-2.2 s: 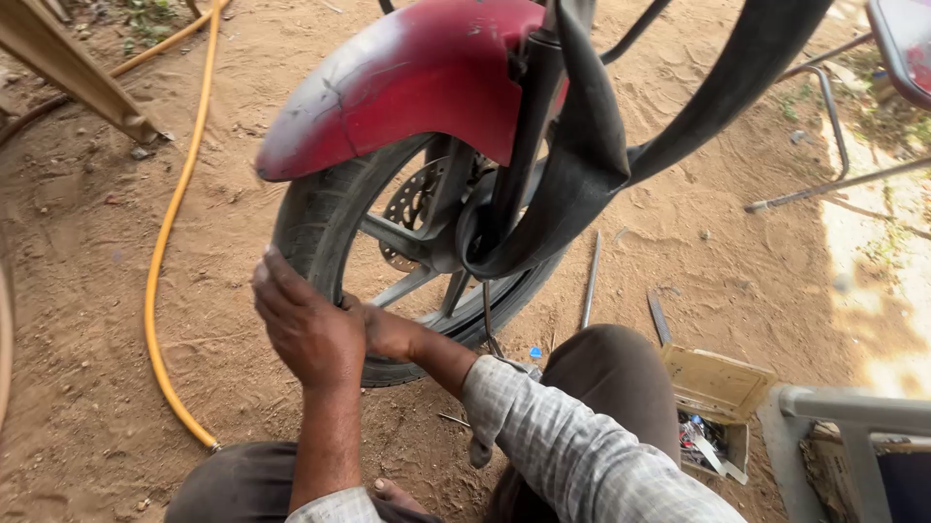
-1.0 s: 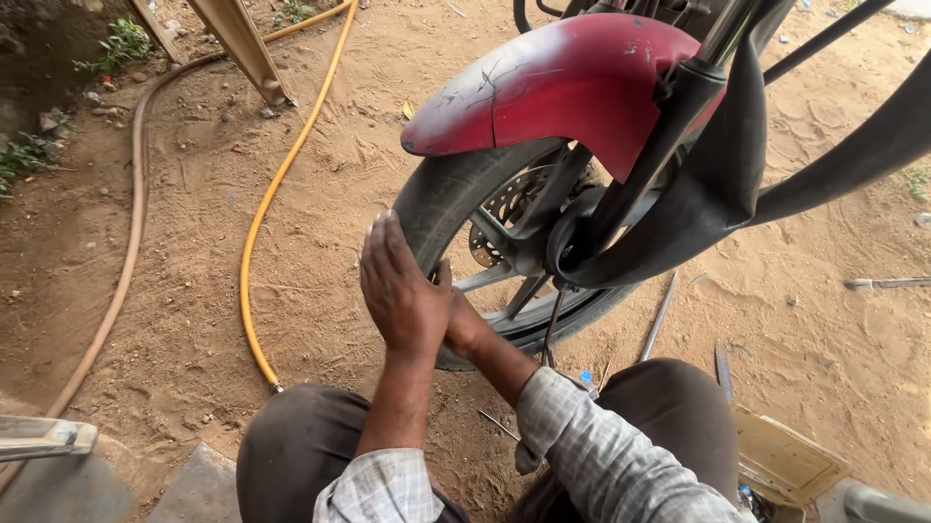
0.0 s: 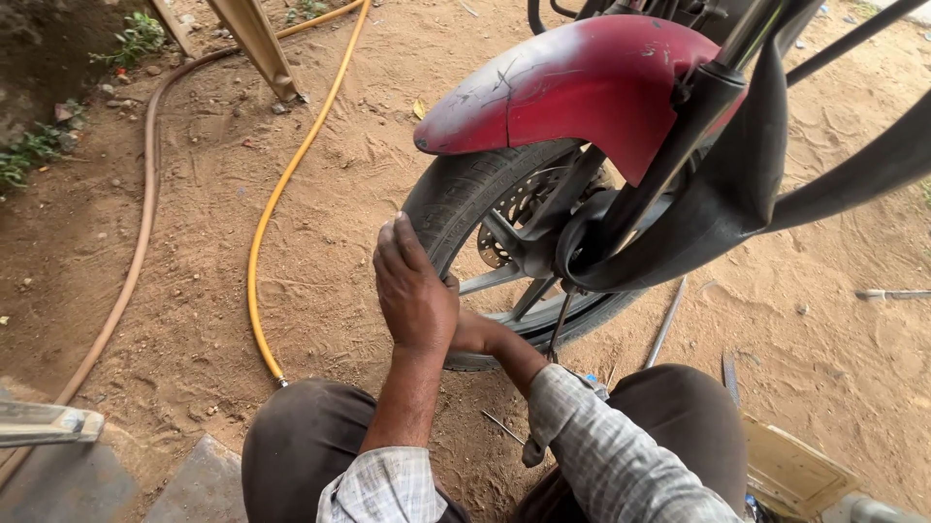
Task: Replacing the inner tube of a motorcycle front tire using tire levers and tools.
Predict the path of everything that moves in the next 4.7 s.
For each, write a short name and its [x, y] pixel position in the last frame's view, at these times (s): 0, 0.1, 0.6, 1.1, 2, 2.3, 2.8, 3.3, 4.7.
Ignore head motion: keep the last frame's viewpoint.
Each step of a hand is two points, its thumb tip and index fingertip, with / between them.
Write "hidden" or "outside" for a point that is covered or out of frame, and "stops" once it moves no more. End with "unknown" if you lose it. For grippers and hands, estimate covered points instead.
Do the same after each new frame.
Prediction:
left hand: [450, 274]/[396, 217] [450, 276]/[395, 215] [451, 274]/[396, 215] [446, 271]/[394, 216] [443, 271]/[392, 215] [446, 271]/[395, 216] [440, 269]/[393, 214] [444, 269]/[395, 216] [444, 257]/[407, 242]
right hand: [421, 348]/[412, 318] [418, 308]/[422, 278] [433, 370]/[423, 321] [425, 304]/[418, 270] [409, 318]/[436, 268] [454, 376]/[462, 361] [418, 300]/[409, 272] [456, 369]/[472, 354] [480, 384]/[478, 354]

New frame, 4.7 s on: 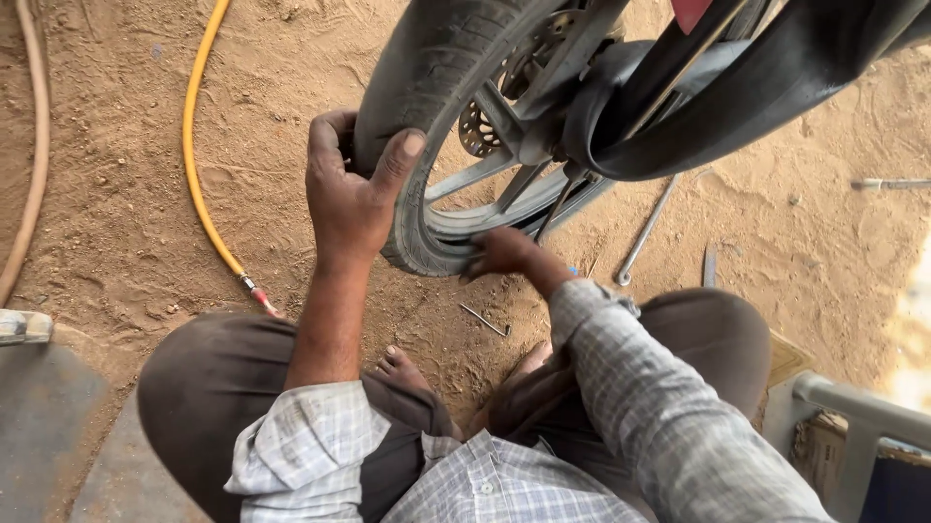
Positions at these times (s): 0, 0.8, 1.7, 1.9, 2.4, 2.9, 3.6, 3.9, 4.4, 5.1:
motorcycle front wheel with tire: [538, 123] [532, 120] [516, 125] [510, 125] [516, 126] [523, 130] [519, 136] [512, 140] [519, 139] [525, 143]
tire lever with loop handle: [553, 212] [553, 212] [553, 212] [553, 212] [553, 212] [560, 226] [579, 224] stops
left hand: [414, 142]/[365, 119] [327, 121]/[344, 106] [233, 178]/[278, 171] [283, 175]/[320, 164] [354, 205]/[368, 198] [476, 221]/[480, 258] [477, 236]/[469, 239] stops
right hand: [461, 283]/[459, 250] [445, 272]/[467, 242] [363, 225]/[381, 207] [368, 224]/[383, 206] [469, 231]/[470, 230] [552, 243]/[561, 246] [526, 213]/[532, 244] [525, 226]/[521, 237] [526, 226]/[544, 249] [520, 258]/[505, 224]

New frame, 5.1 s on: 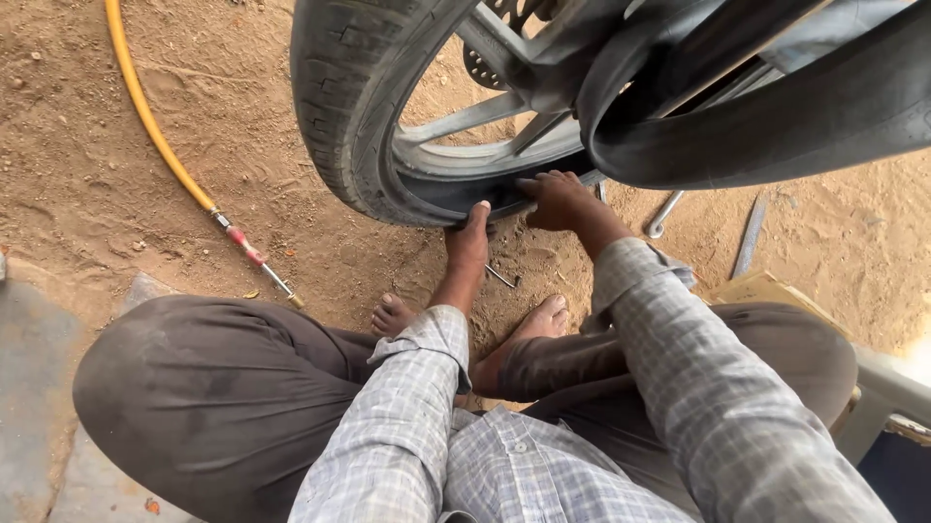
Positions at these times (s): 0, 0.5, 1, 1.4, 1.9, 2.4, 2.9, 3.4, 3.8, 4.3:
right hand: [530, 223]/[515, 180] [525, 217]/[503, 188] [533, 231]/[539, 225] [510, 189]/[511, 179] [512, 194]/[508, 184] [498, 196]/[504, 206] [488, 202]/[504, 199] [487, 204]/[503, 200] [539, 197]/[546, 193] [560, 232]/[574, 235]

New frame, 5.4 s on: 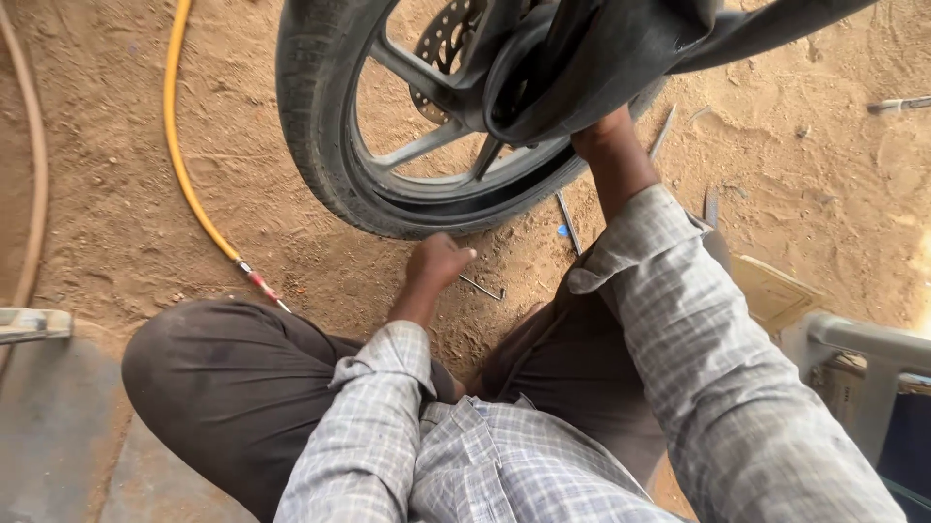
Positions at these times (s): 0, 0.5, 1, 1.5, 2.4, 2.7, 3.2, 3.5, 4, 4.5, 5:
black rubber inner tube: [640, 51] [640, 51] [640, 51] [608, 26] [577, 53] [593, 53] [572, 58] [568, 65] [582, 84] [581, 71] [577, 55]
motorcycle front wheel with tire: [487, 99] [473, 90] [475, 62] [468, 49] [460, 66] [460, 61] [462, 64] [457, 64] [463, 68] [480, 60] [496, 71]
left hand: [474, 256]/[455, 264] [437, 214]/[428, 203] [383, 193]/[370, 189] [497, 214]/[491, 204] [510, 203]/[498, 177] [514, 186]/[515, 173] [491, 204]/[480, 170] [491, 218]/[482, 194] [485, 199]/[477, 191] [448, 207]/[445, 203] [445, 235]/[450, 222]
right hand: [556, 81]/[548, 67] [536, 71]/[536, 47] [570, 24]/[556, 16] outside [579, 3]/outside [554, 21]/[539, 1] [525, 86]/[519, 61] [542, 70]/[531, 55] [529, 73]/[520, 59] [548, 66]/[534, 51] [532, 51]/[529, 49]

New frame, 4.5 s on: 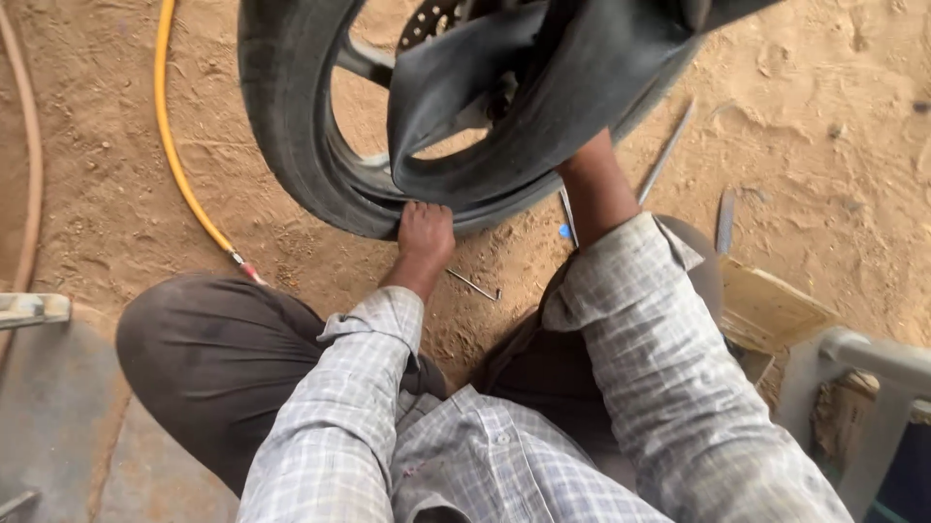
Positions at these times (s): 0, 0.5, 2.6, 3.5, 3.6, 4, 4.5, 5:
black rubber inner tube: [589, 94] [586, 75] hidden [321, 271] [320, 247] [332, 164] [448, 176] [517, 174]
left hand: [445, 223]/[443, 217] [440, 255]/[446, 240] [389, 171]/[468, 118] outside/[152, 402] [162, 499]/[163, 345] [133, 274]/[96, 150] [284, 5]/outside [502, 10]/outside
right hand: [555, 80]/[539, 62] [537, 61]/[534, 58] unknown

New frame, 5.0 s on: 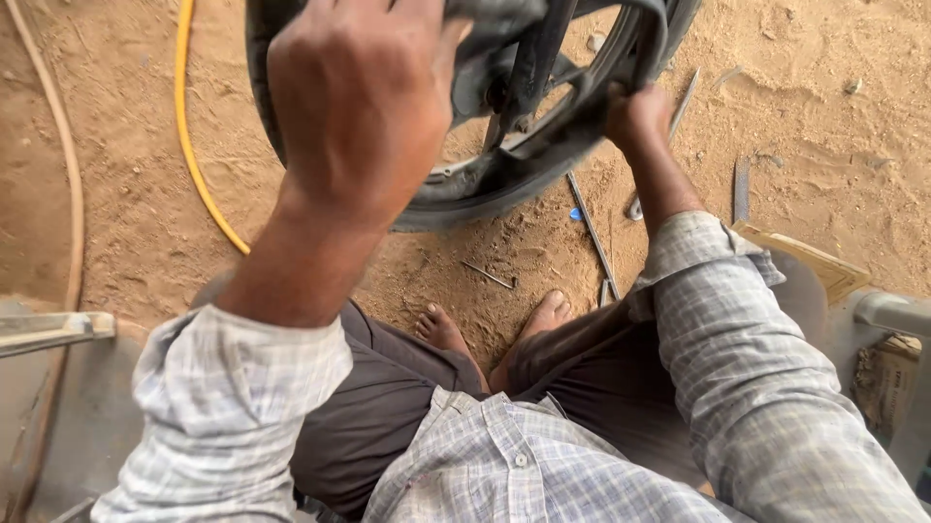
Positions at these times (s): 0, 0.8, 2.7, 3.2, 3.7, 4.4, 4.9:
black rubber inner tube: [502, 167] [494, 151] hidden hidden hidden [485, 168] [452, 141]
small L-shaped metal key: [490, 276] [481, 256] hidden hidden hidden hidden hidden
left hand: [460, 22]/[428, 3] [400, 70]/[331, 1] unknown
right hand: [617, 92]/[618, 100] [503, 259]/[509, 262] [602, 178]/[596, 189] [779, 255]/[776, 234] [793, 256]/[806, 242] [522, 199]/[521, 185] [459, 193]/[468, 184]

